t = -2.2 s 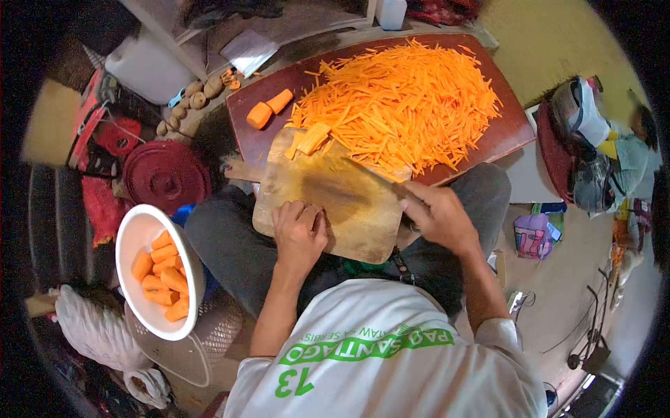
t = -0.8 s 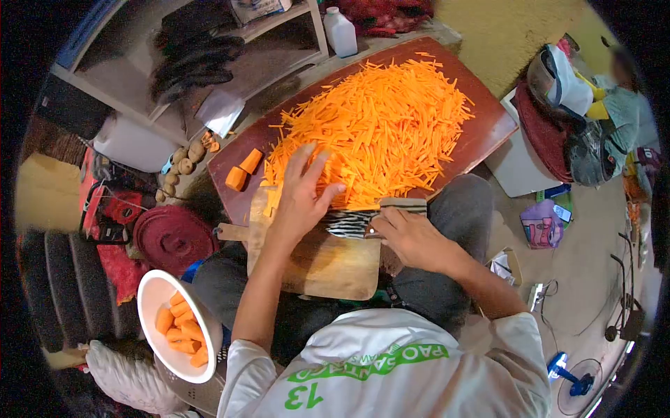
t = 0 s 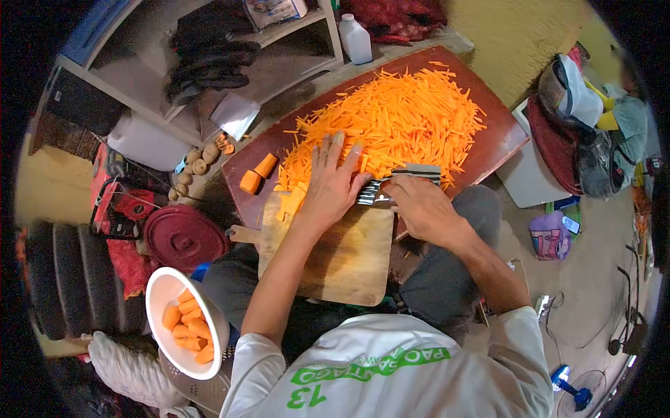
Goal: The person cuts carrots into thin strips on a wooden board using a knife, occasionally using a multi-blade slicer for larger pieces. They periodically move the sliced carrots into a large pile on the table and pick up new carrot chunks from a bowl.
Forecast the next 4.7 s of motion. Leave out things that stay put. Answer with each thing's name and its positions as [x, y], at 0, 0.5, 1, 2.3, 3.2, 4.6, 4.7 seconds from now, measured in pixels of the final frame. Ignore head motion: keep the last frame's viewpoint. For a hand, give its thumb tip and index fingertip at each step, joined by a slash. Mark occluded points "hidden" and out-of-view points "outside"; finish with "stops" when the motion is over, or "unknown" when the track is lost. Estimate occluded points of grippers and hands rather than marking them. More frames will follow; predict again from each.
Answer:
cleaver with striped blade and wooden handle: [385, 188] [391, 164] [423, 142] [456, 121] [471, 129] [431, 146] [429, 146]
bunch of thin carrot strips: [361, 161] [371, 134] [406, 111] [454, 96] [430, 82] hidden hidden
left hand: [365, 174]/[359, 142] [374, 149]/[364, 115] [406, 126]/[398, 91] [456, 94]/[438, 85] [429, 79]/[423, 62] [299, 208]/[288, 188] [302, 208]/[292, 188]
right hand: [396, 210]/[388, 191] [403, 187]/[395, 164] [428, 165]/[424, 141] [464, 150]/[463, 129] [479, 162]/[484, 139] [454, 165]/[438, 150] [452, 166]/[437, 151]

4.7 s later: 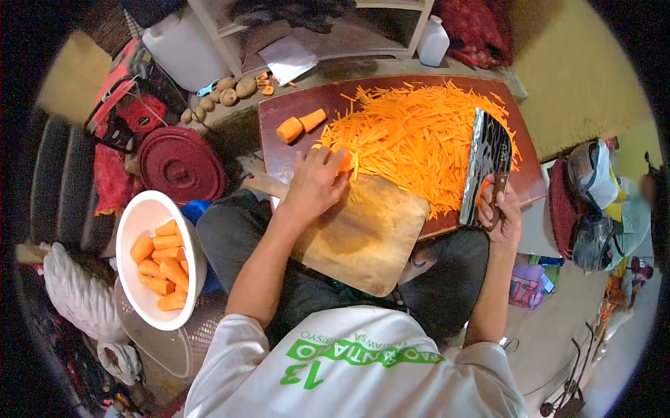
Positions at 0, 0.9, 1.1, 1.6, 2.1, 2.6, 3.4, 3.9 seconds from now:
cleaver with striped blade and wooden handle: [487, 168] [479, 169] [478, 171] [418, 220] [404, 227] [394, 237] [392, 243] [383, 231]
small stack of carrot slices: [341, 161] [340, 171] [350, 196] [354, 209] [369, 215] [372, 218] stops
left hand: [343, 177]/[343, 153] [345, 188]/[341, 170] [358, 208]/[350, 196] [351, 220]/[357, 202] [373, 229]/[363, 208] [368, 222]/[361, 211] [371, 233]/[369, 218] [370, 234]/[369, 218]
right hand: [502, 194]/[490, 175] [497, 195]/[484, 176] [495, 196]/[481, 178] [437, 242]/[428, 228] [412, 254]/[409, 231] [407, 269]/[409, 240] [401, 282]/[407, 247] [396, 265]/[393, 236]

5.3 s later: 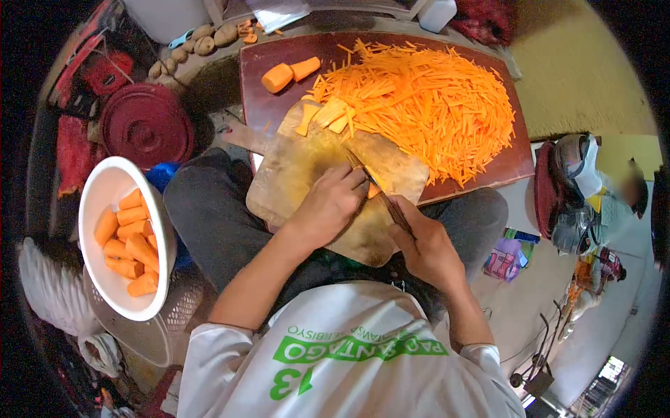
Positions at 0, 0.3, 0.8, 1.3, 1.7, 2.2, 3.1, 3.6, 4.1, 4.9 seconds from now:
cleaver with striped blade and wooden handle: [381, 192] [374, 184] [372, 182] [377, 187] [372, 182] [374, 185] [371, 178] [371, 181] [367, 176] [386, 188]
right hand: [394, 230]/[392, 203] [383, 216]/[381, 187] [384, 220]/[380, 188] [388, 226]/[387, 198] [385, 220]/[385, 194] [385, 220]/[384, 190] [384, 210]/[382, 184] [384, 209]/[383, 183] [376, 199]/[373, 175] [397, 220]/[396, 197]

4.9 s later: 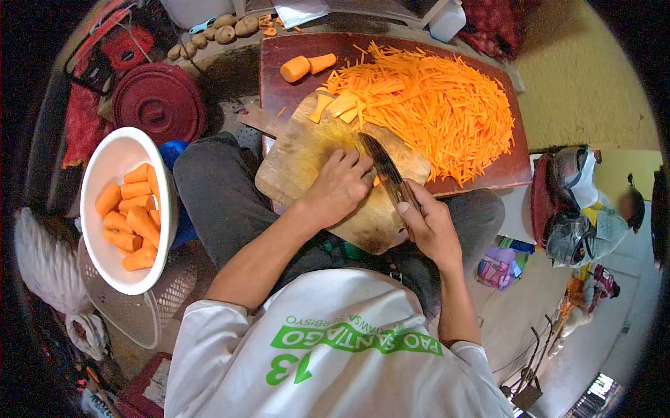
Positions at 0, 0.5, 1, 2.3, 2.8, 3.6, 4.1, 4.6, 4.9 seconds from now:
cleaver with striped blade and wooden handle: [390, 176] [388, 183] [385, 177] [377, 164] [381, 191] [395, 204] [396, 189] [416, 184] [458, 158]
small stack of carrot slices: [376, 180] [377, 177] [376, 180] [370, 171] [385, 167] [393, 171] [393, 167] [409, 165] [449, 138]
left hand: [365, 185]/[366, 175] [363, 185]/[363, 178] [362, 190]/[366, 177] [362, 183]/[365, 176] [332, 157]/[339, 146] [389, 172]/[393, 158] [380, 176]/[391, 161] [394, 165]/[405, 161] [428, 127]/[442, 131]
right hand: [400, 206]/[399, 186] [400, 215]/[397, 191] [395, 206]/[394, 184] [389, 193]/[390, 170] [397, 239]/[402, 208] [392, 231]/[390, 205] [390, 216]/[390, 189] [409, 210]/[406, 186] [450, 182]/[449, 157]

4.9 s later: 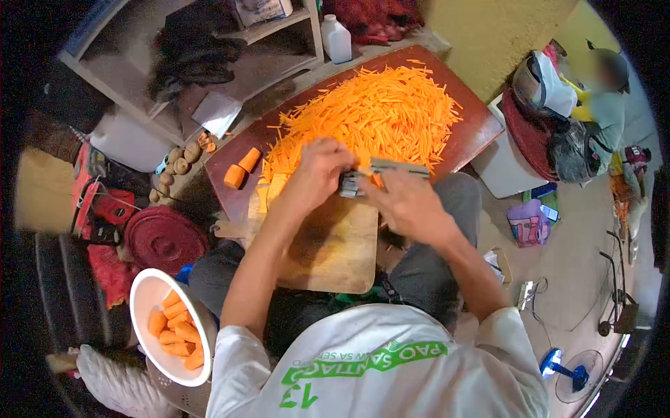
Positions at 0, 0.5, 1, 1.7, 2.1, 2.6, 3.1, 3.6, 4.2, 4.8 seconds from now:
cleaver with striped blade and wooden handle: [377, 178] [388, 148] [379, 156] [376, 165] [364, 174] [352, 204] [349, 223] [344, 226] [312, 192] [333, 217]
small stack of carrot slices: [361, 164] [370, 117] hidden hidden hidden hidden hidden hidden hidden hidden
thick stack of carrot slices: [276, 186] hidden hidden hidden hidden [282, 181] [285, 183] [288, 175] [267, 195] [297, 222]
left hand: [340, 167]/[352, 162] [361, 118]/[368, 107] [376, 135]/[367, 101] [359, 146]/[349, 111] [347, 146]/[340, 117] [278, 187]/[274, 162] [287, 194]/[276, 170] [288, 185]/[278, 158] [272, 207]/[262, 180] [303, 234]/[288, 206]
right hand: [383, 202]/[366, 183] [399, 175]/[383, 155] [384, 177]/[365, 157] [387, 191]/[369, 172] [378, 201]/[358, 181] [377, 225]/[370, 201] [373, 237]/[365, 219] [366, 242]/[358, 220] [333, 203]/[328, 184] [354, 230]/[347, 212]

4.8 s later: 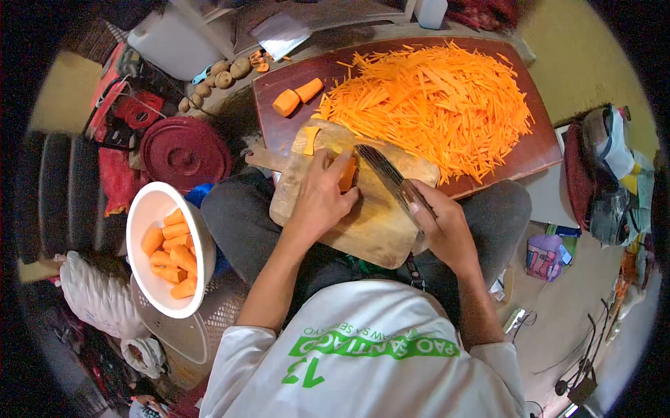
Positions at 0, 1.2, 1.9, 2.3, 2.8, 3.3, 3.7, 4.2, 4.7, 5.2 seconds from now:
cleaver with striped blade and wooden handle: [395, 182] [380, 190] [393, 190] [394, 199] [394, 204] [378, 186] [376, 186] [369, 181] [375, 192] [379, 199]
thick stack of carrot slices: [345, 172] [325, 167] [367, 187] [371, 184] [369, 181] [367, 185] [370, 186] [369, 191] stops
left hand: [351, 188]/[346, 152] [330, 180]/[325, 152] [372, 204]/[371, 184] [365, 212]/[374, 186] [369, 201]/[371, 181] [366, 201]/[372, 185] [367, 201]/[372, 186] [362, 200]/[367, 188] [360, 200]/[362, 187] [357, 198]/[360, 185]
right hand: [414, 204]/[410, 181] [400, 225]/[399, 193] [408, 225]/[409, 194] [407, 238]/[409, 201] [406, 243]/[409, 206] [394, 224]/[392, 187] [395, 226]/[394, 191] [390, 219]/[387, 186] [397, 229]/[392, 196] [393, 233]/[391, 202]

